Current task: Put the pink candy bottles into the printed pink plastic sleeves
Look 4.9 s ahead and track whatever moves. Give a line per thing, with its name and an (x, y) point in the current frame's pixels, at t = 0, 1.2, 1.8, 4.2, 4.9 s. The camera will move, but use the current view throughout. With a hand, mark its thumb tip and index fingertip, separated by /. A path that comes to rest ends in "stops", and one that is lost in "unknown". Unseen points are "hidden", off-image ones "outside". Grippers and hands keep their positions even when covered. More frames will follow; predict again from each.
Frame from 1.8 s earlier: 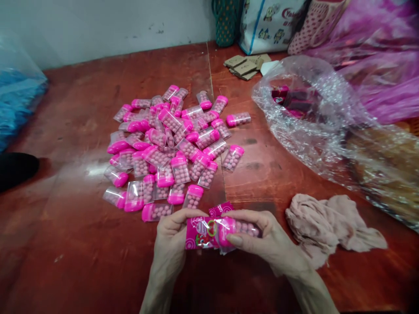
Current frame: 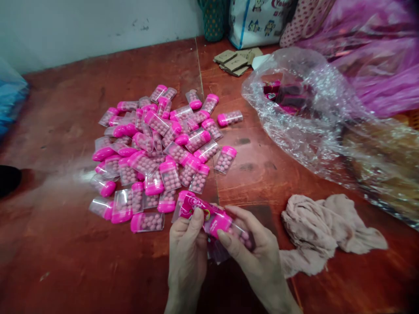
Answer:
pink-capped candy bottle: (229, 230) (217, 224) (222, 221) hidden hidden
printed pink plastic sleeve: (200, 210) (198, 198) (208, 201) hidden hidden
printed pink plastic sleeve: hidden hidden hidden (217, 242) (215, 261)
left hand: (203, 207)/(210, 209) (206, 208)/(214, 209) (219, 212)/(222, 214) outside/(147, 302) (202, 261)/(205, 269)
right hand: (220, 236)/(221, 212) (222, 234)/(235, 203) (222, 232)/(221, 222) (226, 257)/(231, 234) (213, 266)/(216, 252)

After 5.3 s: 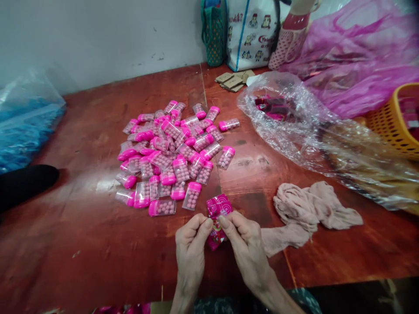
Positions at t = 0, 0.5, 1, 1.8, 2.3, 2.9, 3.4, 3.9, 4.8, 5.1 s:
pink-capped candy bottle: (205, 172) (205, 172) (205, 172) (205, 172) (205, 172) (215, 213) (211, 215) (212, 213) (209, 215) (211, 211)
printed pink plastic sleeve: (217, 230) (217, 237) (220, 215) (212, 221) (187, 208) (174, 198) (185, 191) (185, 191) (190, 186) (194, 184)
left hand: (212, 221)/(212, 234) (220, 227)/(218, 238) (215, 215)/(218, 209) (203, 212)/(206, 223) (187, 204)/(185, 203) (167, 198)/(168, 194) (187, 194)/(186, 194) (195, 193)/(193, 196) (191, 190)/(203, 193) (199, 193)/(207, 194)
right hand: (222, 219)/(222, 239) (223, 221)/(221, 229) (235, 210)/(226, 213) (221, 215)/(215, 222) (208, 178)/(208, 174) (208, 218)/(208, 202) (214, 224)/(210, 201) (220, 220)/(214, 198) (214, 219)/(209, 199) (214, 222)/(213, 197)

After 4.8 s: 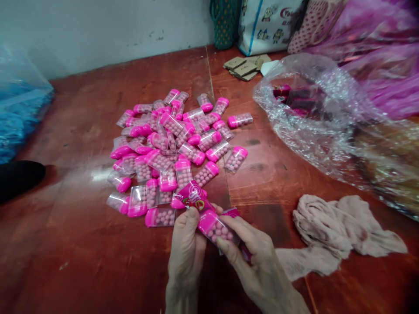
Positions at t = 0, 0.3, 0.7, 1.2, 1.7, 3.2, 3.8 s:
pink-capped candy bottle: (215, 228) (218, 224) (220, 226) (216, 216) (228, 207) (242, 203) (241, 208)
printed pink plastic sleeve: (195, 199) (199, 196) (204, 199) (203, 189) (219, 180) (235, 176) (234, 183)
left hand: (196, 206)/(211, 207) (207, 209)/(215, 208) (215, 215)/(220, 209) (202, 210)/(212, 204) (217, 203)/(220, 202) (236, 196)/(237, 199) (240, 200)/(246, 202)
right hand: (224, 242)/(218, 216) (224, 245)/(223, 214) (223, 242)/(221, 220) (228, 233)/(222, 202) (235, 218)/(235, 198) (248, 215)/(241, 198) (241, 219)/(242, 202)

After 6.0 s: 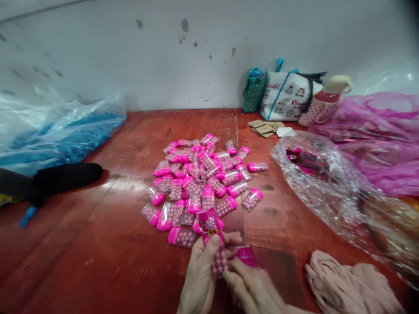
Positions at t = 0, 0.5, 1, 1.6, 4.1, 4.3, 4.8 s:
pink-capped candy bottle: (217, 254) (176, 261) (165, 258) (185, 278) (231, 264) (231, 263) hidden
printed pink plastic sleeve: (209, 226) (176, 233) (166, 240) (186, 248) (234, 233) (233, 234) (265, 246)
left hand: (221, 234)/(229, 241) (184, 239)/(188, 250) (173, 234)/(175, 246) (206, 273)/(200, 277) (222, 243)/(224, 237) (222, 244)/(224, 235) unknown

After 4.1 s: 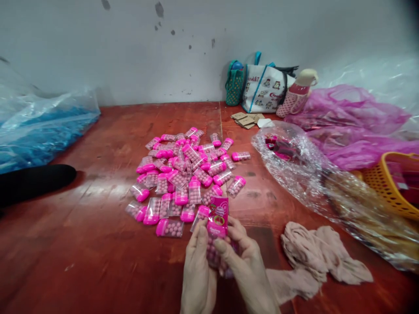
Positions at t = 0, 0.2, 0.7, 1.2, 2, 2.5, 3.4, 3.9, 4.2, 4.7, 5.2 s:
pink-capped candy bottle: (215, 243) (216, 242) hidden hidden (238, 246) (221, 223) (225, 222) (223, 230) (219, 235) (212, 231) (225, 233)
printed pink plastic sleeve: (218, 216) (217, 217) (244, 222) (279, 229) (246, 222) (218, 200) (215, 203) (216, 211) (211, 213) (208, 209) (225, 211)
right hand: (215, 239)/(212, 227) (216, 240)/(212, 225) (247, 229)/(257, 203) (281, 216)/(275, 216) (277, 172)/(266, 185) (234, 227)/(227, 231) (230, 239)/(227, 222) (228, 244)/(225, 226) (228, 251)/(219, 234) (242, 226)/(234, 247) (233, 170)/(232, 198)

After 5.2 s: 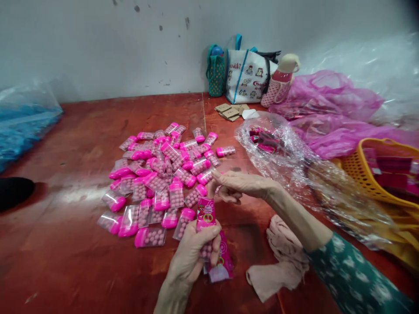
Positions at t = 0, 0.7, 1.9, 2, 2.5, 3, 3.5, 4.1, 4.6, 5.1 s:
pink-capped candy bottle: (206, 241) (211, 249) (196, 248) (196, 250) (180, 256) (167, 246) (162, 241) (177, 242) (183, 239) (187, 239)
printed pink plastic sleeve: (206, 215) (215, 221) (187, 223) (187, 225) (172, 227) (162, 217) (159, 220) (177, 214) (181, 210) (187, 212)
left hand: (222, 225)/(217, 239) (225, 235)/(222, 241) (206, 234)/(210, 230) (207, 240)/(211, 235) (189, 247)/(193, 239) (175, 241)/(175, 236) (168, 239)/(165, 234) (183, 239)/(183, 237) (184, 235)/(187, 240) (191, 232)/(191, 229)
right hand: (211, 172)/(212, 202) (219, 201)/(234, 216) (200, 252)/(197, 230) (199, 251)/(194, 231) (191, 229)/(183, 228) (182, 230)/(174, 236) (165, 244)/(161, 249) (195, 236)/(185, 232) (198, 228)/(193, 240) (200, 230)/(196, 242)

